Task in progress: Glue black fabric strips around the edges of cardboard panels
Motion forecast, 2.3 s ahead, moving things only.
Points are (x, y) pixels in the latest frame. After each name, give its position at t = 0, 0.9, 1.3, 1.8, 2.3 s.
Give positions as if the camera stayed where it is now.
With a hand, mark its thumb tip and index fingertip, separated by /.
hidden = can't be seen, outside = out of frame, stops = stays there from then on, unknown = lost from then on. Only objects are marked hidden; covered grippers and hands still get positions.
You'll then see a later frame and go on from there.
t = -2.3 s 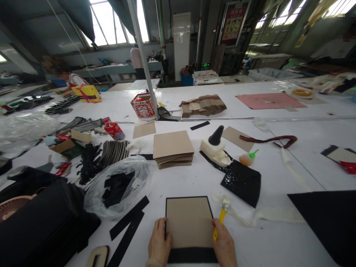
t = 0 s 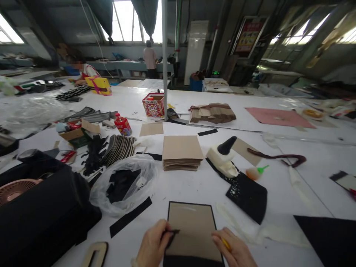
yellow-handled glue brush: hidden (219, 214) (215, 211) (214, 210) (212, 209)
black fabric strip: (172, 234) (194, 211) (191, 209) stops
left hand: (169, 232)/(170, 235) (177, 207)/(172, 214) (173, 205)/(172, 213) (174, 203)/(171, 213) (172, 204)/(171, 210)

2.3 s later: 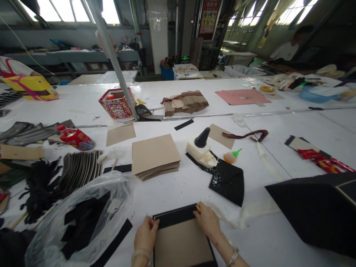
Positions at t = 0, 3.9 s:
black fabric strip: (176, 217) (174, 227)
left hand: (156, 219)/(155, 226) outside/(158, 262)

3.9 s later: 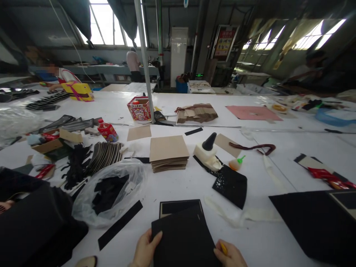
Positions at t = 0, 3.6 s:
black fabric sheet: (184, 240) (185, 223)
left hand: (162, 231)/(164, 232) (185, 248)/(182, 222)

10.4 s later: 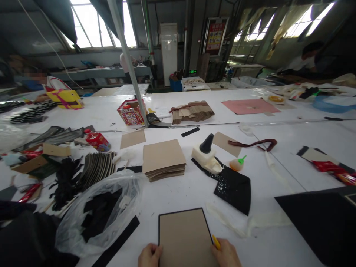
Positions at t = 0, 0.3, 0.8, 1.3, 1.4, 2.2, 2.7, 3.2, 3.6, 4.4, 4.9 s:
yellow-handled glue brush: (216, 243) (216, 241) (215, 241) (222, 230) (221, 219) (203, 213) (203, 227) (204, 245) (208, 241) (207, 216) (203, 209)
black fabric strip: (118, 243) (118, 243) (118, 243) (118, 243) (118, 243) (118, 243) (117, 247) (153, 241) (184, 252) (184, 233) (181, 220)
left hand: (158, 245)/(159, 255) (158, 246)/(159, 254) (158, 251)/(163, 240) (196, 265)/(184, 233) (196, 262)/(184, 231) (194, 264)/(185, 234) (121, 239)/(120, 233) (146, 246)/(146, 248) (174, 266)/(173, 252) (170, 234)/(169, 231) (163, 217)/(161, 223)
right hand: (215, 246)/(212, 250) (214, 245)/(211, 251) (214, 245)/(213, 251) (218, 234)/(217, 234) (215, 222)/(217, 227) (202, 214)/(204, 220) unknown

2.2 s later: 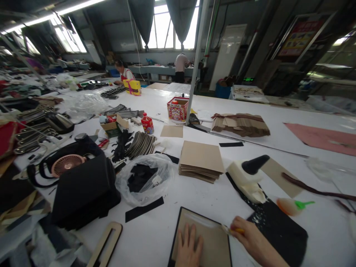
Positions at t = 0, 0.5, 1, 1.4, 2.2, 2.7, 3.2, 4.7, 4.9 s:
yellow-handled glue brush: (235, 231) (234, 244) (233, 260) (237, 261) (236, 238) (230, 229) (227, 228) (231, 230) (231, 229)
black fabric strip: (145, 209) (145, 210) (177, 224) (204, 253) (204, 237) (202, 224) stops
left hand: outside/(204, 239) (151, 205)/(150, 201) (173, 223)/(173, 225) (195, 257)/(195, 244) (193, 228)/(190, 225) (186, 210)/(184, 214) stops

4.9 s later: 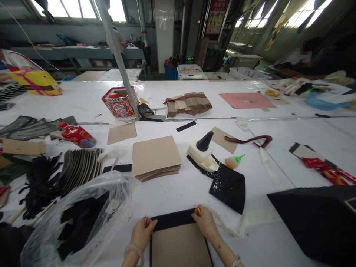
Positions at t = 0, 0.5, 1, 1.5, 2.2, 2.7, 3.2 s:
black fabric strip: (174, 219) (173, 219) (173, 219) (174, 219) (182, 233) (176, 222) (175, 221)
left hand: (155, 219)/(152, 228) (158, 220)/(152, 228) (158, 221)/(152, 229) (156, 219)/(152, 229) (167, 248)/(168, 250) (159, 222)/(155, 233) (156, 221)/(156, 229)
right hand: (196, 214)/(196, 216) (196, 216)/(195, 216) (197, 214)/(195, 214) (197, 214)/(195, 212) (197, 222)/(191, 219) (195, 216)/(197, 221) (194, 213)/(195, 216)

